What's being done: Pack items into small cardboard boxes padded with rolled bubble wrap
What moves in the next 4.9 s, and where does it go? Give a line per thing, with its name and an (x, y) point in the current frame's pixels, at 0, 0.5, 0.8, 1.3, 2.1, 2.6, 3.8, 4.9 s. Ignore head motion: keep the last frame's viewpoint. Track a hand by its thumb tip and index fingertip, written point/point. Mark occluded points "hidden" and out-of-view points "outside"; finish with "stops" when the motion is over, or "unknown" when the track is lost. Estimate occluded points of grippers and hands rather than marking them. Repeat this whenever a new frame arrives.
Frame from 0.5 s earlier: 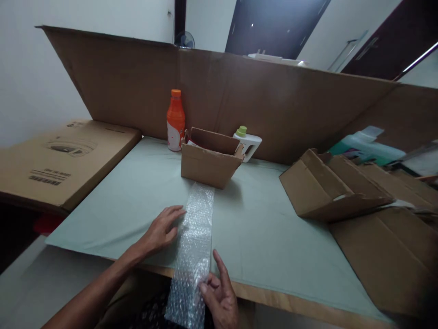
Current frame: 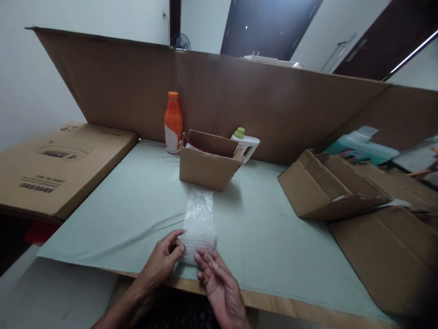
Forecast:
strip of clear bubble wrap: (198, 228) (199, 227) (199, 227) (195, 237) (209, 229) (201, 231) (199, 249) (199, 231)
left hand: (184, 245)/(186, 231) (180, 201)/(177, 183) (190, 164)/(188, 147) (190, 218)/(198, 215) (169, 211)/(164, 220) (197, 241)/(203, 221) (205, 203)/(208, 191) (190, 252)/(197, 238)
right hand: (213, 259)/(210, 246) (228, 219)/(229, 209) (227, 170)/(228, 165) (204, 238)/(201, 237) (265, 246)/(257, 250) (202, 239)/(194, 221) (205, 299)/(201, 286) (209, 249)/(202, 246)

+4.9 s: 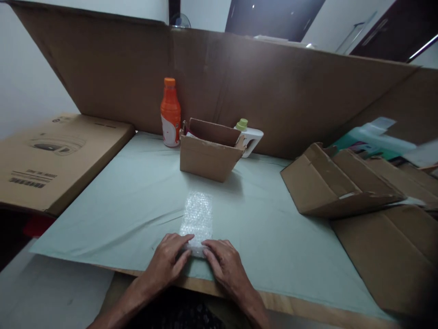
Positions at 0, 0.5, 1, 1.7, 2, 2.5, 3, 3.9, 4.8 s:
small open cardboard box with a pouch inside: (210, 154) (210, 154) (210, 154) (210, 154) (210, 154) (214, 151) (211, 187) (206, 191) (223, 188)
strip of clear bubble wrap: (196, 228) (197, 231) (198, 237) (186, 238) (187, 238) (214, 225) (295, 202) (205, 195) (225, 190)
left hand: (187, 250)/(194, 236) (189, 256)/(194, 238) (187, 248)/(191, 232) (176, 240)/(171, 222) (185, 235)/(179, 216) (200, 148)/(202, 135) (187, 193)/(195, 198) (170, 200)/(149, 171) (187, 192)/(182, 181)
right hand: (206, 247)/(199, 244) (206, 254)/(198, 246) (206, 252)/(201, 241) (196, 241)/(191, 233) (193, 243)/(191, 227) (218, 223)/(212, 219) (284, 209)/(284, 200) (268, 183)/(265, 173) (242, 213)/(248, 198)

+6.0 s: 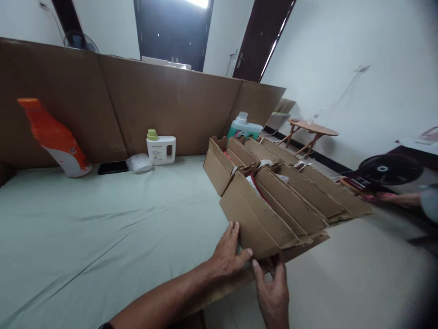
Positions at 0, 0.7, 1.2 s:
left hand: (251, 255)/(235, 225) (249, 297)/(249, 263) (243, 314)/(245, 282)
right hand: (254, 260)/(272, 246) (319, 235)/(318, 223) (252, 190)/(257, 193)

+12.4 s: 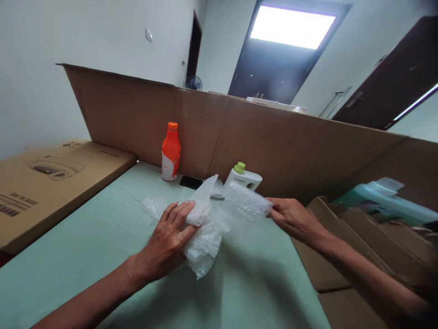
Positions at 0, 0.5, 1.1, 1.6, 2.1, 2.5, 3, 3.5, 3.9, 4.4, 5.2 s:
black smartphone with a printed case: (191, 182) (191, 182) (188, 180) (189, 178) (191, 178) (227, 174) (266, 219) (250, 217) (249, 218) (246, 219) (170, 251)
bunch of crumpled bubble wrap pieces: (204, 224) (182, 228) (182, 223) (181, 223) (183, 223) (184, 225) (209, 188) (207, 187) (206, 188) (204, 188) (195, 189)
left hand: (186, 234)/(199, 223) (173, 253)/(183, 232) (175, 253)/(184, 233) (175, 253)/(184, 232) (174, 253)/(183, 233) (174, 244)/(183, 230) (200, 201)/(206, 179) (204, 208)/(214, 193) (190, 218)/(197, 217) (190, 205)/(193, 200) (162, 255)/(186, 245)
right hand: (255, 204)/(252, 213) (222, 201)/(213, 196) (193, 188)/(192, 183) (192, 183)/(191, 179) (194, 179)/(192, 180) (220, 176)/(219, 176) (262, 217)/(261, 215) (247, 217)/(244, 215) (248, 217)/(244, 215) (245, 219)/(240, 216) (195, 252)/(191, 243)

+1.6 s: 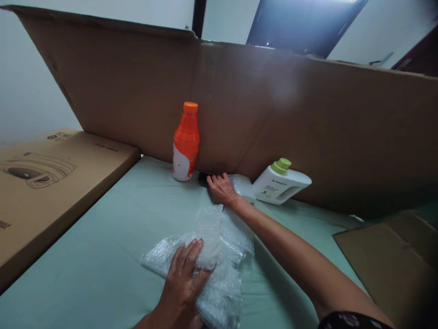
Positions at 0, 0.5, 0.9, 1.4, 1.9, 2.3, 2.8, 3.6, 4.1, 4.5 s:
black smartphone with a printed case: (207, 179) (210, 179) (284, 186) (353, 260) (324, 256) (323, 257) (320, 261) outside outside (237, 315)
bunch of crumpled bubble wrap pieces: (211, 256) (212, 254) (217, 263) (241, 197) (236, 193) (234, 195) (233, 196) (230, 207) stops
left hand: (201, 292)/(213, 264) (200, 291)/(212, 266) (201, 284)/(213, 264) (228, 213)/(236, 184) (230, 218)/(243, 200) (215, 237)/(224, 234) (213, 218)/(216, 208) outside/(230, 309) (196, 287)/outside (168, 266)/(206, 295)
right hand: (212, 185)/(209, 179) (214, 180)/(211, 180) (272, 189)/(263, 184) (342, 255)/(329, 244) (318, 254)/(301, 243) (320, 255)/(301, 242) (317, 259)/(297, 245) outside/(238, 308) outside/(244, 305) outside/(261, 304)

